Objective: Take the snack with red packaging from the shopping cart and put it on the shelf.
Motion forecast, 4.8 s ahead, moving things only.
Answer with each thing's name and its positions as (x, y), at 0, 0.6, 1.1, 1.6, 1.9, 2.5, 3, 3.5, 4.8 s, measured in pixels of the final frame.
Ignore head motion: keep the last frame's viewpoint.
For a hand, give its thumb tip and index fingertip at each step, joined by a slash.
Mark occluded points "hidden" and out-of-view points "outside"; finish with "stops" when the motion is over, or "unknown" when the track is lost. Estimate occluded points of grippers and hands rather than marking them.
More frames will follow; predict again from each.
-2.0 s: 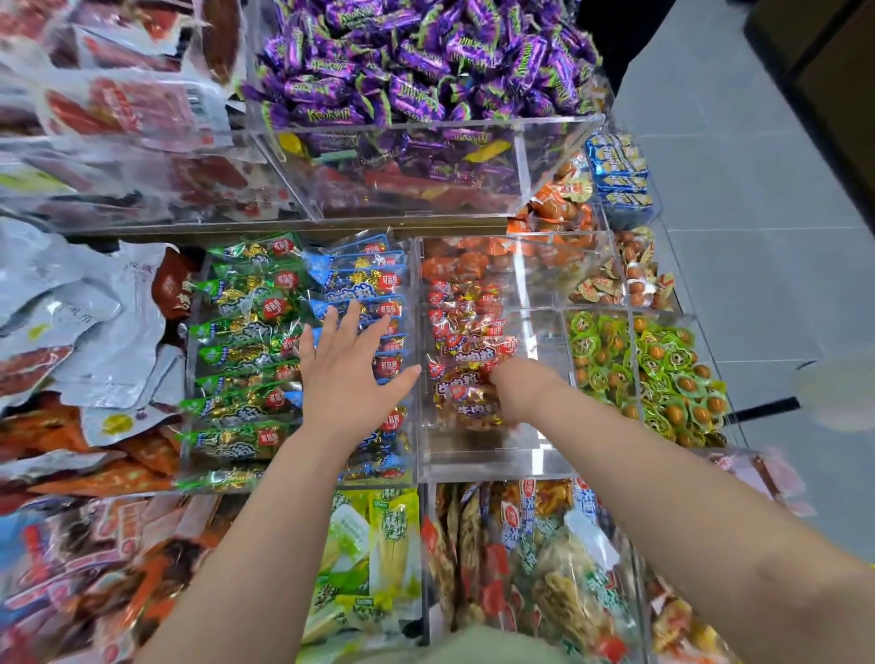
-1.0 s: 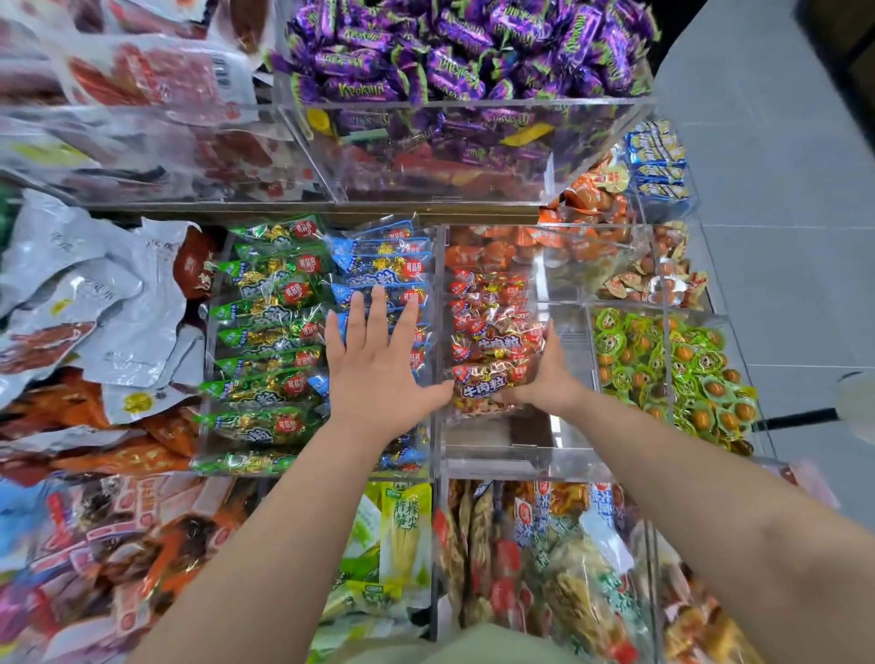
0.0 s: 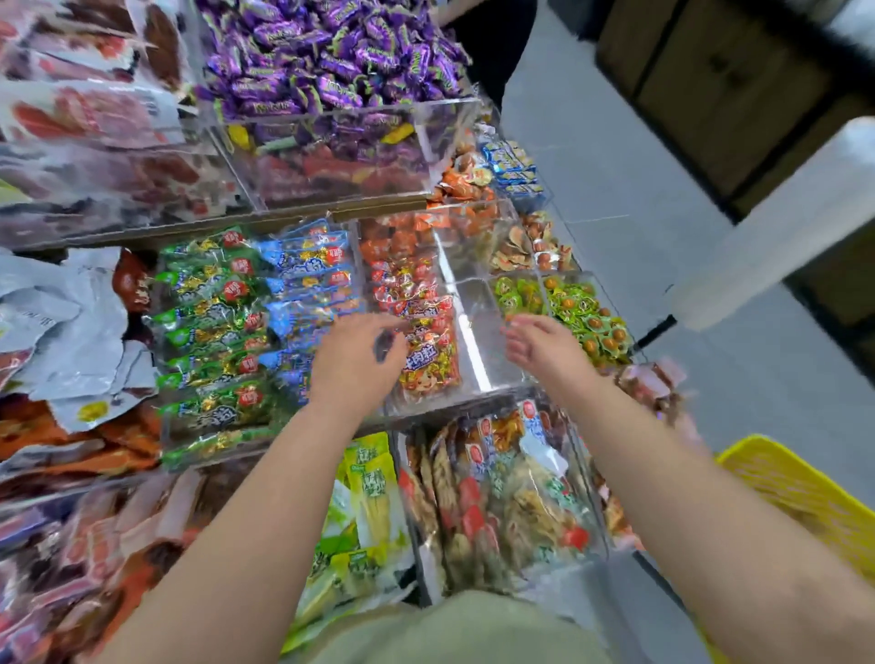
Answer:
red beef snack packet: hidden hidden hidden hidden hidden hidden (804, 592) (839, 588) (863, 590)
red beef snack packet: hidden hidden hidden hidden hidden (782, 542) (782, 542) (782, 542) (763, 526)
left hand: (401, 335)/(400, 325) (439, 645)/(437, 657) outside (702, 657)/outside (748, 587)/(736, 589) (805, 570)/(814, 580) (759, 612)/(742, 589) (747, 603)/(739, 587) (788, 517)/(772, 514)
right hand: (513, 329)/(507, 323) outside outside outside outside outside (835, 621)/(831, 628) (850, 606)/(861, 618) outside

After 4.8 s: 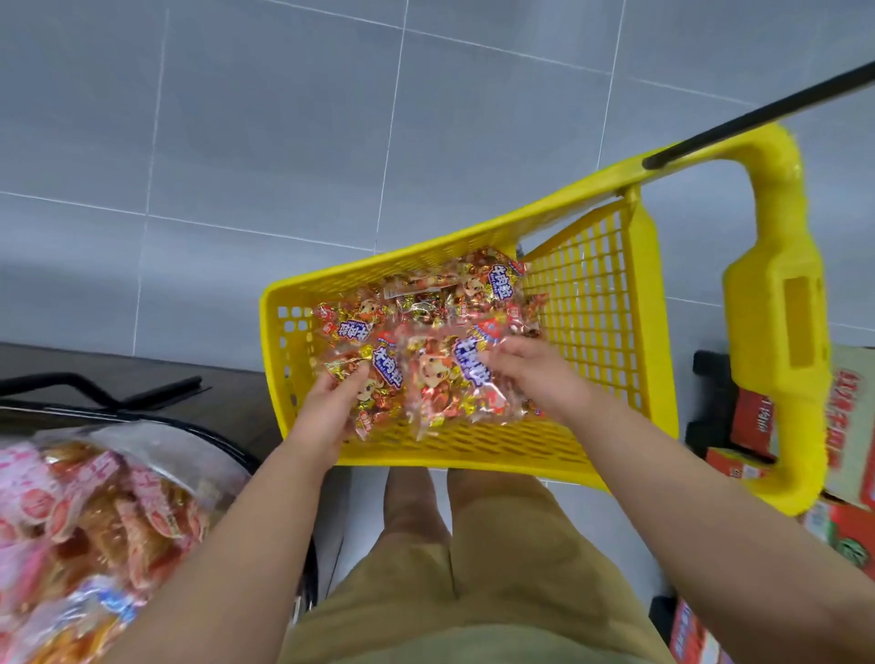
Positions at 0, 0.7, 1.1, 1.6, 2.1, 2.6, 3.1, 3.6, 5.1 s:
red beef snack packet: (455, 375) (380, 392) (374, 402) (331, 458) outside outside outside outside outside
red beef snack packet: (489, 285) (484, 293) (481, 304) (479, 406) (380, 571) outside outside outside outside
left hand: (366, 361)/(365, 355) (379, 388)/(365, 369) (375, 392)/(355, 373) (339, 455)/(304, 442) outside outside outside outside outside
right hand: (473, 356)/(485, 370) (492, 296)/(521, 292) (476, 311)/(506, 296) (480, 421)/(501, 380) (388, 578)/(375, 492) outside outside outside outside

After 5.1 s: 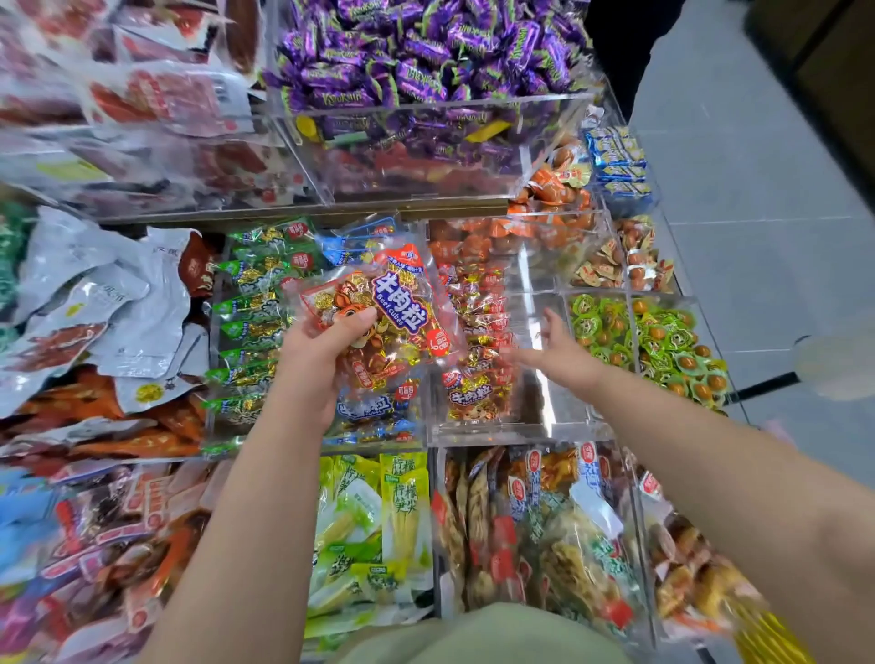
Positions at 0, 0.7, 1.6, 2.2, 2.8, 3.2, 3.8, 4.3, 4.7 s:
red beef snack packet: (379, 315) (472, 389) (479, 419) stops
red beef snack packet: hidden (346, 324) (354, 321) (387, 316) (501, 385) (496, 393) (486, 394) (462, 398) (480, 398)
left hand: (376, 316)/(366, 295) (336, 296)/(327, 305) (340, 295)/(336, 295) (364, 299)/(375, 299) (420, 333)/(403, 291) (440, 373)/(397, 297) stops
right hand: (496, 358)/(534, 313) (490, 403)/(475, 367) (506, 325)/(540, 326) (530, 325)/(510, 360) (528, 386)/(530, 367) (530, 396)/(524, 383) (521, 393)/(500, 377) (488, 392)/(484, 396) (524, 325)/(535, 339)

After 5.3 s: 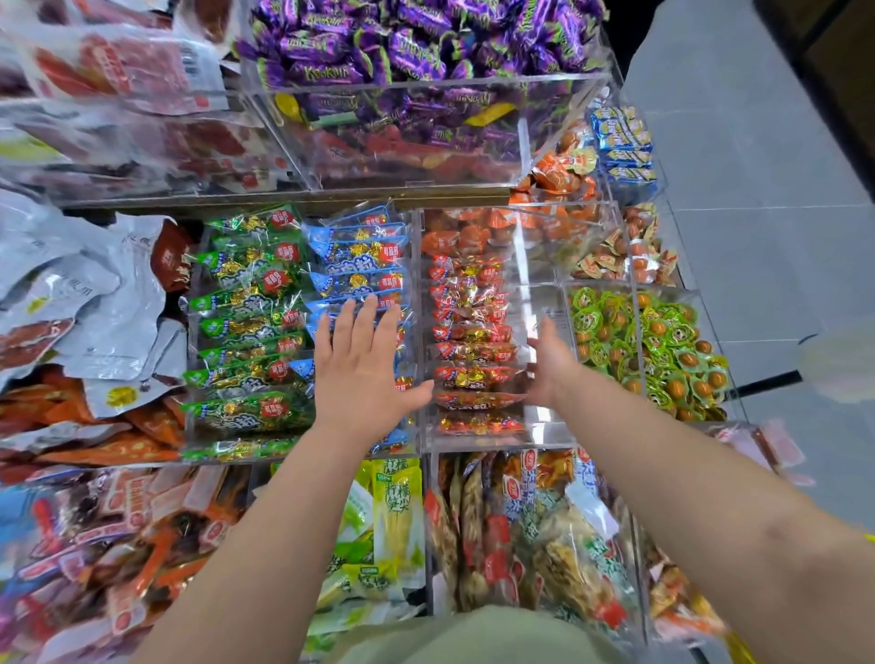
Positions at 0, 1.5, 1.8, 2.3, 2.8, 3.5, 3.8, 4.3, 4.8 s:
left hand: (431, 379)/(389, 302) outside outside outside outside (838, 624)/(818, 592) (770, 561)/(744, 540) (774, 560)/(752, 548) outside
right hand: (538, 318)/(505, 345) outside outside outside outside outside outside outside outside

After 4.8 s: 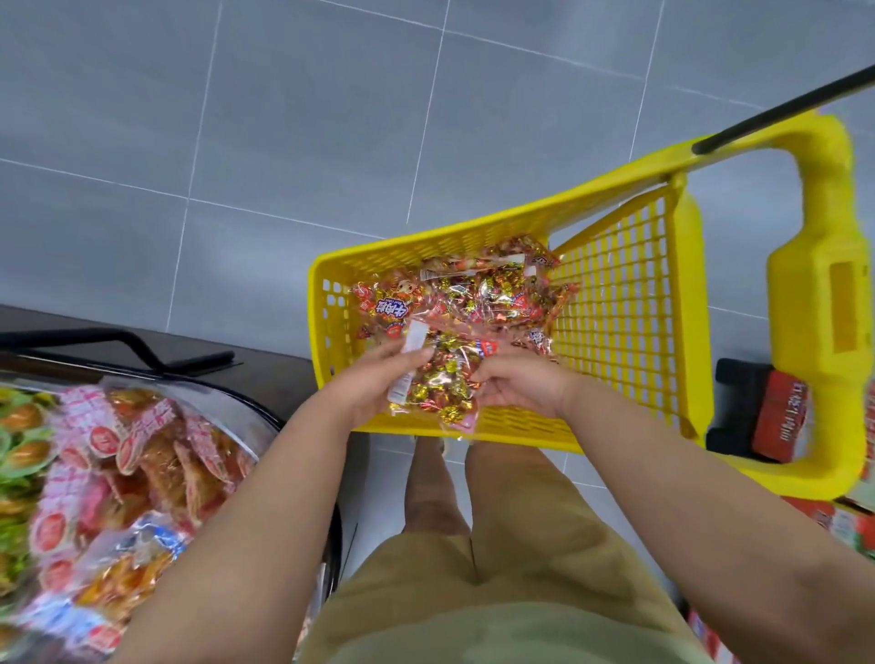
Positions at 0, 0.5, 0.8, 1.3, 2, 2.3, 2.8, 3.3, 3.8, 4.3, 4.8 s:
red beef snack packet: (442, 376) (377, 368) (369, 365) (388, 347) hidden hidden hidden hidden hidden hidden hidden
red beef snack packet: hidden (450, 357) (462, 354) (430, 361) (440, 354) (434, 351) (380, 392) outside outside outside outside
red beef snack packet: hidden hidden hidden (547, 300) (553, 301) (578, 326) (500, 373) outside outside outside outside
left hand: (435, 355)/(432, 349) (376, 353)/(366, 356) (367, 355)/(355, 340) (416, 340)/(406, 328) (430, 346)/(416, 341) (426, 347)/(412, 338) (375, 400)/(375, 379) outside/(222, 657) outside outside outside
right hand: (467, 379)/(462, 358) (455, 377)/(463, 353) (470, 360)/(487, 365) (461, 348)/(456, 326) (549, 302)/(551, 322) (599, 342)/(591, 341) (510, 337)/(504, 312) (333, 619)/(311, 522) outside outside outside

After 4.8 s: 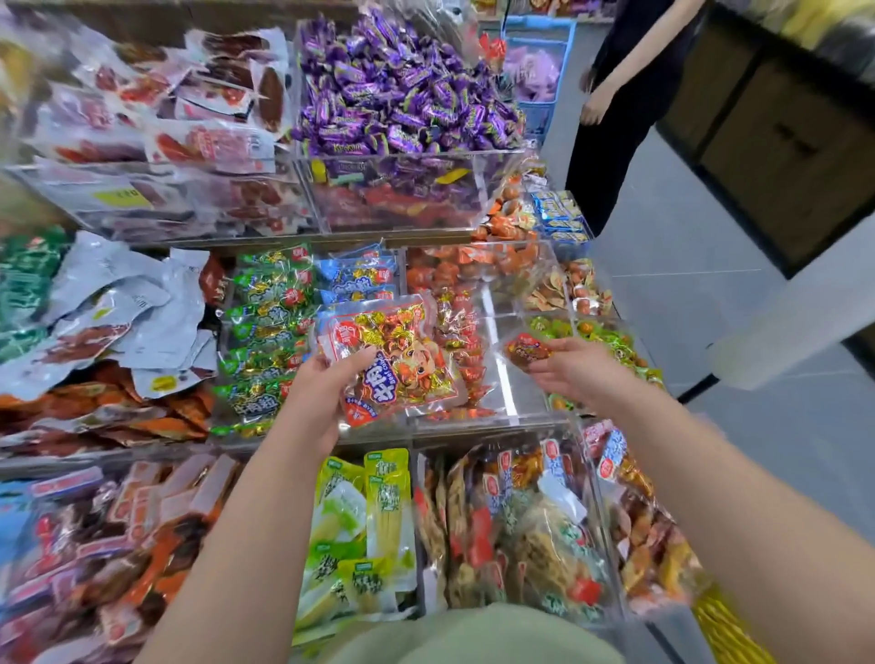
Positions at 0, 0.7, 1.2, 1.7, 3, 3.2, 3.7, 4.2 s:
red beef snack packet: hidden hidden hidden hidden (422, 307) (407, 290) (400, 299) (401, 302)
red beef snack packet: (394, 359) (416, 301) (405, 293) (404, 298) (480, 343) (510, 314) (494, 305) (501, 311)
red beef snack packet: (528, 350) (503, 333) (491, 310) (491, 302) (503, 291) hidden hidden hidden
left hand: (379, 353)/(368, 344) (407, 287)/(388, 287) (396, 280)/(378, 288) (396, 285)/(381, 293) (433, 295)/(413, 297) (415, 275)/(399, 277) (405, 282)/(388, 287) (410, 281)/(392, 292)
right hand: (538, 368)/(540, 351) (520, 320)/(516, 312) (516, 301)/(513, 291) (488, 305)/(497, 312) (497, 341)/(506, 321) (521, 300)/(517, 285) (508, 297)/(499, 296) (497, 345)/(494, 346)

